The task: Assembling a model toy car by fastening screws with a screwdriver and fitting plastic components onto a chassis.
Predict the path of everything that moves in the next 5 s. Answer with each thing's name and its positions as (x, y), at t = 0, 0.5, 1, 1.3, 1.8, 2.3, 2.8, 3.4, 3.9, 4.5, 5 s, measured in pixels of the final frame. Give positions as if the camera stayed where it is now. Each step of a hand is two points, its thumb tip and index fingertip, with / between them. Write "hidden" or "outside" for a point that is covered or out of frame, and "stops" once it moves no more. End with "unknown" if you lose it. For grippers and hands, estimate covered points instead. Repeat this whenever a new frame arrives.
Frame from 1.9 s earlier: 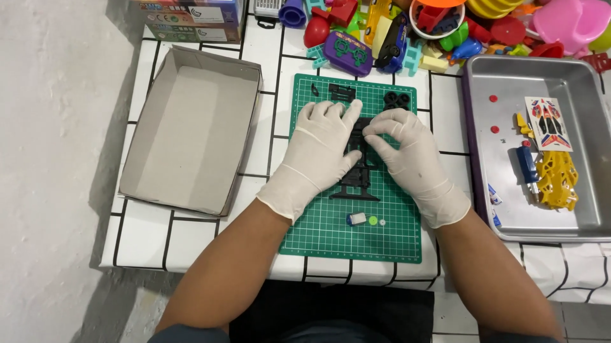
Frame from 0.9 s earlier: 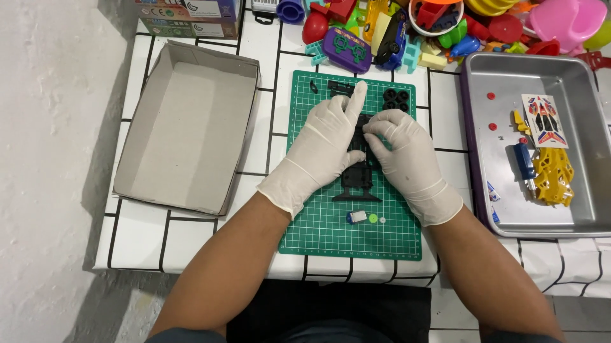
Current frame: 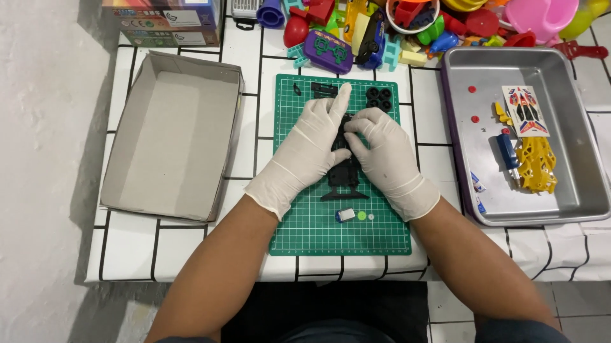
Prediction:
small red roller: (505, 131) (505, 131) (505, 131) (505, 131) (505, 133) (488, 136) (462, 142) (364, 165) (301, 181) stops
left hand: (347, 155)/(344, 85) (346, 155)/(338, 89) (441, 112)/(454, 89) (479, 94)/(478, 96) (466, 88)/(468, 88) (498, 85)/(499, 89) (326, 127)/(340, 120) (285, 184)/(289, 183) (284, 176)/(288, 166) (443, 160)/(437, 150) (358, 171)/(358, 136)
right hand: (347, 131)/(345, 130) (474, 106)/(469, 100) (469, 128)/(471, 123) (504, 131)/(508, 124) (506, 141)/(499, 132) (504, 144)/(503, 139) (461, 145)/(462, 137) (300, 187)/(298, 187) (319, 180)/(307, 177) (525, 171)/(548, 153) (518, 161)/(550, 153)

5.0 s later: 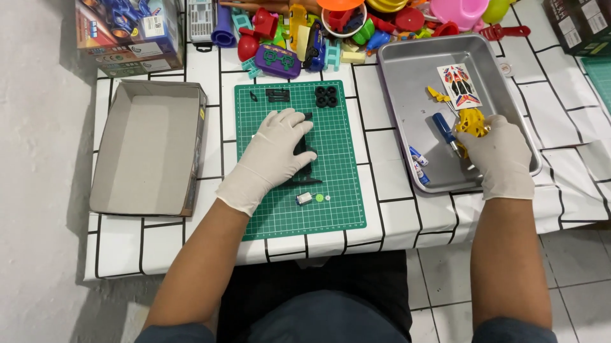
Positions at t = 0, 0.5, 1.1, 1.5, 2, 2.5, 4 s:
yellow car body shell: (472, 130) (462, 113) (317, 135) (321, 138) (327, 144) stops
small red roller: hidden hidden (460, 135) (460, 135) (460, 135) hidden (247, 188)
left hand: (314, 157)/(311, 126) (309, 163)/(308, 131) (309, 166)/(304, 121) (308, 167)/(303, 124) (318, 162)/(313, 122) (436, 152)/(430, 149) (243, 147)/(247, 135)
right hand: (458, 131)/(486, 121) (456, 134)/(470, 105) (313, 145)/(332, 122) (320, 158)/(335, 132) (351, 151)/(358, 130) (468, 138)/(470, 136) (253, 178)/(255, 178)

